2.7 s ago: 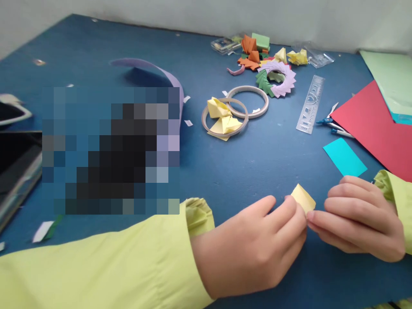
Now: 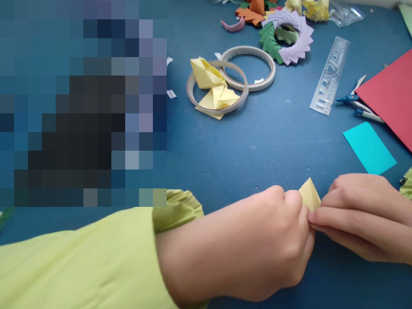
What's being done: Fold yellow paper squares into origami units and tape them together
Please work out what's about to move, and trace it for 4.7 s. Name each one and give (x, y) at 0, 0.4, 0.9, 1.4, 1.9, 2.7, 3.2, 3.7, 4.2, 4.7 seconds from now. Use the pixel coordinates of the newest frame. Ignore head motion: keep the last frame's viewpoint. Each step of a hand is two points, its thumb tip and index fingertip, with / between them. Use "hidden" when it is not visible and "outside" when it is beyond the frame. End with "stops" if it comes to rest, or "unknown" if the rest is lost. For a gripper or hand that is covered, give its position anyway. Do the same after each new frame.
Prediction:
right hand: (328, 227)/(307, 224) (328, 229)/(308, 222) (334, 229)/(308, 222) (327, 232)/(310, 221) (331, 231)/(308, 224) (334, 226)/(312, 225) (328, 226)/(309, 219) (329, 227)/(305, 221) (333, 227)/(306, 223) (326, 224)/(318, 227)

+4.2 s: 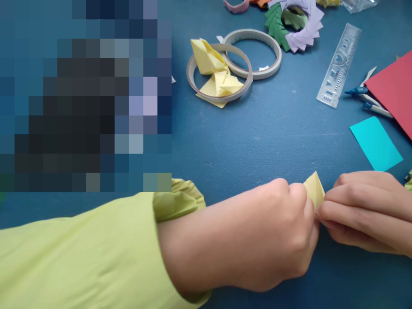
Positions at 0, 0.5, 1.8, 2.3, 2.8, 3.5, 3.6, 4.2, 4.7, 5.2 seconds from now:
small yellow origami paper square: (315, 191) (315, 192) (314, 194) (315, 194) (315, 197) (319, 200) (319, 200) (321, 195) (323, 199) (322, 199)
left hand: (293, 237)/(285, 241) (294, 236)/(285, 240) (300, 222)/(281, 231) (305, 199)/(290, 220) (307, 213)/(308, 195) (307, 214)/(317, 189) (310, 219)/(319, 191) (305, 213)/(317, 193) (306, 216)/(317, 193) (304, 218)/(311, 196)
right hand: (338, 221)/(309, 217) (329, 218)/(320, 221) (325, 200)/(325, 195) (326, 205)/(328, 198) (332, 206)/(321, 196) (327, 195)/(318, 184) (326, 195)/(319, 184) (326, 194)/(317, 169) (332, 190)/(317, 181) (343, 189)/(318, 181)

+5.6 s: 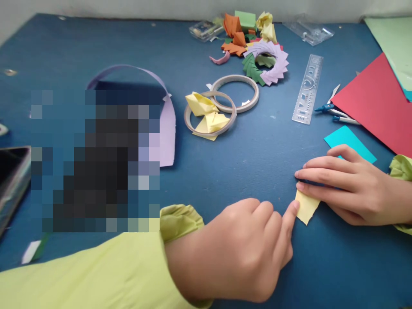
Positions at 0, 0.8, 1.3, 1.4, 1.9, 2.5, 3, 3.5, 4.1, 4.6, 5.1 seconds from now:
small yellow origami paper square: (306, 206) (310, 222) (304, 218) (299, 205) (293, 204) (286, 208) (287, 213) (288, 218) stops
left hand: (291, 233)/(298, 211) (312, 239)/(299, 211) (287, 215)/(270, 244) (285, 211)/(265, 243) (297, 197)/(285, 229) (295, 197)/(296, 211) (299, 202)/(299, 216) (299, 207)/(291, 226) (302, 209)/(300, 226) (298, 205)/(302, 223) (295, 206)/(301, 218)
right hand: (323, 197)/(302, 191) (330, 226)/(311, 215) (318, 220)/(301, 209) (316, 218)/(299, 213) (321, 218)/(303, 213) (327, 208)/(308, 210) (307, 211)/(311, 200) (305, 217)/(298, 206) (307, 217)/(303, 206) (305, 220)/(306, 207) (308, 214)/(304, 208)

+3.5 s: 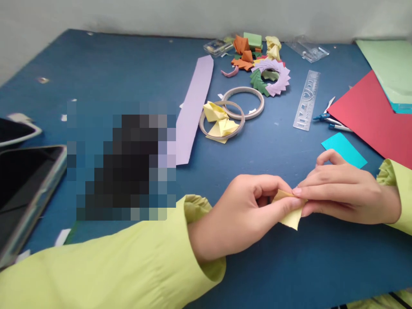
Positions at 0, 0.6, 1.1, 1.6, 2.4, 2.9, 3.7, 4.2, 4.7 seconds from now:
small yellow origami paper square: (290, 209) (291, 212) (292, 210) (292, 211) (292, 209) (291, 205) (302, 212) (298, 205) (299, 204)
left hand: (299, 200)/(292, 217) (301, 202)/(299, 217) (298, 199)/(301, 214) (296, 199)/(301, 210) (296, 197)/(299, 207) (290, 196)/(298, 207) (296, 205)/(294, 220) (290, 195)/(296, 210) (290, 198)/(289, 213)
right hand: (304, 208)/(298, 199) (305, 209)/(302, 200) (304, 211)/(305, 201) (307, 206)/(303, 201) (308, 200)/(302, 199) (310, 199)/(307, 202) (313, 216)/(302, 196) (304, 195)/(302, 202) (302, 190)/(305, 202)

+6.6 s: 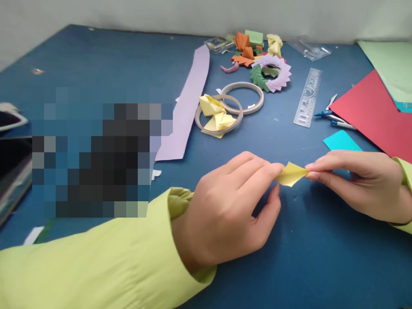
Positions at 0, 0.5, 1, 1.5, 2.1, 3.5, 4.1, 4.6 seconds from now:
small yellow origami paper square: (292, 174) (295, 172) (295, 179) (297, 184) stops
left hand: (274, 186)/(286, 176) (275, 179)/(281, 180) (282, 188)/(276, 197) (289, 189)/(286, 193) (291, 184)/(296, 188) (292, 182)/(295, 185) (288, 204)/(280, 223) (290, 218)/(280, 234)
right hand: (312, 176)/(308, 176) (312, 170)/(308, 170) (310, 181)/(300, 181) (304, 187)/(302, 189) (310, 186)/(306, 185) (305, 185)/(301, 186) stops

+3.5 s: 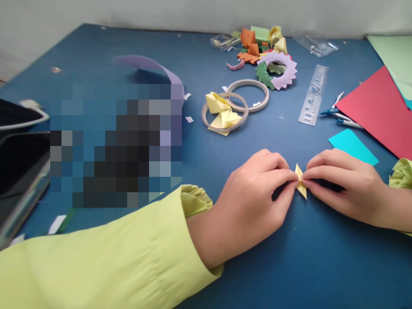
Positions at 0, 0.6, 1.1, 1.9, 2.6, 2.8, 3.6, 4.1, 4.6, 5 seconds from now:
small yellow origami paper square: (301, 181) (300, 180) (299, 182) (300, 181) (302, 181) (303, 185) (298, 190) (299, 188) stops
left hand: (296, 180)/(299, 183) (292, 202)/(283, 220) (294, 216)/(284, 230) (291, 206)/(294, 203) (301, 200)/(298, 194) (291, 189)/(294, 189) (297, 191)/(299, 194) (293, 184)/(291, 190) (289, 215)/(286, 215) (291, 221)/(292, 212)
right hand: (309, 184)/(305, 184) (306, 186)/(304, 184) (308, 184)/(304, 184) (313, 182)/(307, 184) (312, 193)/(306, 188) (316, 185)/(309, 186) (309, 191)/(304, 190) (308, 189)/(305, 188) (305, 188)/(303, 190) (304, 188)/(306, 193)

